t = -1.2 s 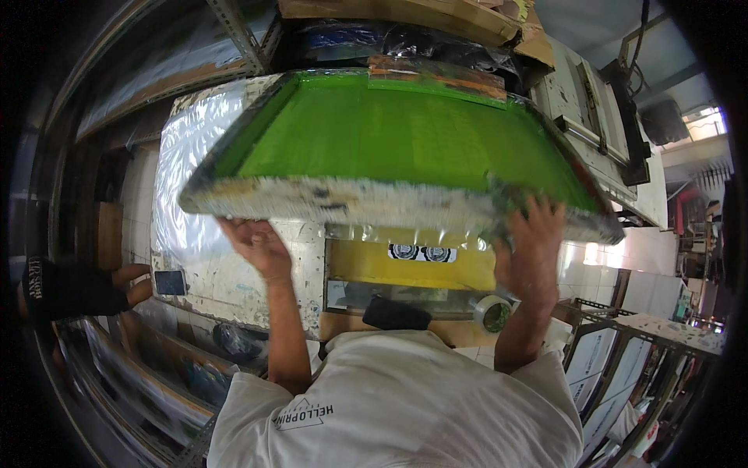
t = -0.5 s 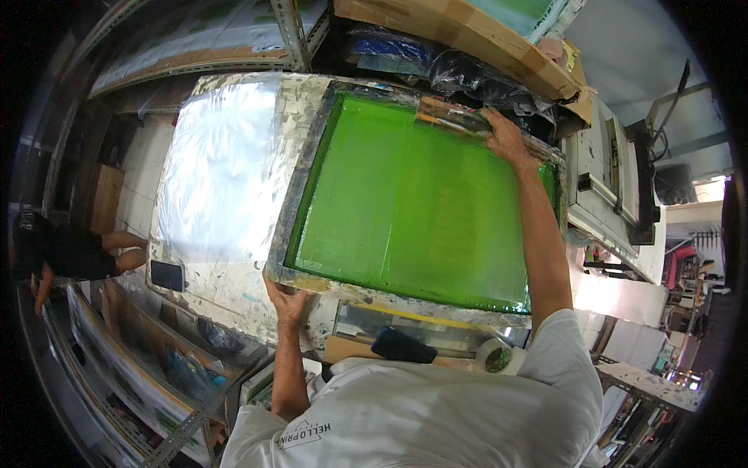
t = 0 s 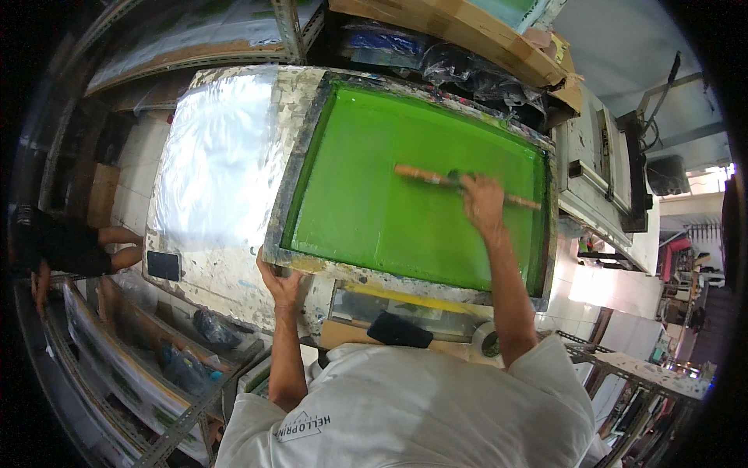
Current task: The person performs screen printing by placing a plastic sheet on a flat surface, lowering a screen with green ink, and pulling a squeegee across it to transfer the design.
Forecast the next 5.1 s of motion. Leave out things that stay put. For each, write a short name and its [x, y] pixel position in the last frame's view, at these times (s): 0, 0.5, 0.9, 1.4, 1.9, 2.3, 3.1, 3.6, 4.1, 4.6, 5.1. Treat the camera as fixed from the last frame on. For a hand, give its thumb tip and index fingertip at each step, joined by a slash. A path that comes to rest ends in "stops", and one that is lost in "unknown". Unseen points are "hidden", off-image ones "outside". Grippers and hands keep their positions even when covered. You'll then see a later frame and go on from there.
green screen printing frame: [415, 190] [421, 187] [418, 187] [415, 189] [429, 189] [498, 143] [470, 119] [433, 106] [432, 103] [458, 115] [501, 136]
wooden squeegee: [467, 187] [458, 266] [454, 216] [466, 124] [493, 111] stops
clear plastic sheet with green print: [440, 260] [440, 260] [440, 260] [440, 260] [440, 260] [440, 260] [388, 188] [235, 185] [114, 226] [114, 226] hidden
blank clear plastic sheet: hidden hidden hidden hidden hidden hidden hidden hidden [218, 176] [333, 190] [440, 205]
left hand: [303, 264]/[266, 244] [311, 269]/[270, 240] [303, 266]/[273, 245] [303, 270]/[268, 249] [274, 252]/[232, 241] [310, 186]/[272, 163] [287, 200]/[284, 203] [188, 237]/[172, 240] [241, 220]/[238, 219] [368, 235]/[363, 205] [454, 239]/[466, 208]
right hand: [470, 194]/[464, 180] [462, 272]/[457, 249] [442, 234]/[453, 203] [463, 134]/[468, 104] [482, 282]/[478, 234] [570, 208]/[588, 171] [578, 194]/[597, 150] [584, 199]/[602, 162] [585, 198]/[602, 160] [583, 202]/[600, 164] [578, 199]/[597, 158]

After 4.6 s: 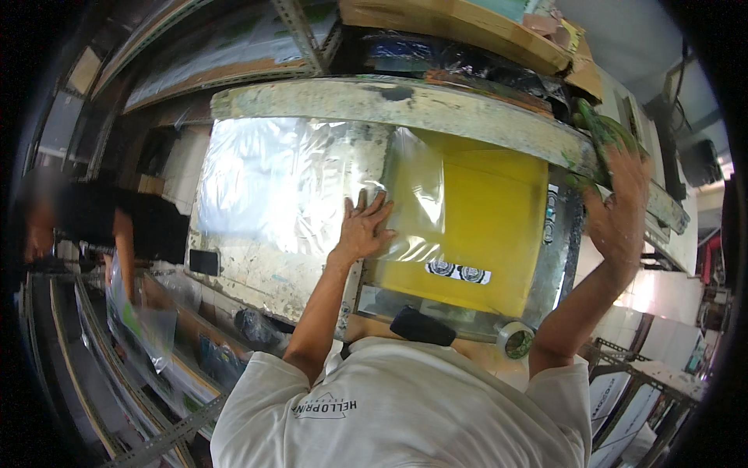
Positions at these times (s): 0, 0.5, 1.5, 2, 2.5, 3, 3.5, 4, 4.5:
green screen printing frame: [450, 108] [487, 120] [466, 160] [461, 152] [463, 154] [462, 154] [450, 166] [442, 189] [434, 188]
wooden squeegee: [491, 90] [491, 90] [491, 90] [491, 90] [491, 90] [491, 90] [491, 90] [491, 90] [482, 108]
blank clear plastic sheet: [356, 191] [462, 203] [462, 243] [458, 232] [457, 232] [455, 233] [451, 246] hidden hidden
left hand: [394, 234]/[389, 205] [480, 237]/[491, 205] [311, 213]/[287, 180] [451, 294]/[457, 259] [451, 295]/[455, 261] [456, 290]/[457, 260] [413, 272]/[394, 236] [321, 261]/[285, 240] [331, 261]/[294, 247]
right hand: [590, 182]/[601, 138] [580, 178]/[592, 129] [555, 240]/[567, 206] [556, 237]/[572, 196] [553, 235]/[571, 197] [554, 237]/[574, 196] [542, 263]/[555, 234] [498, 274]/[506, 237] [495, 114]/[487, 94]

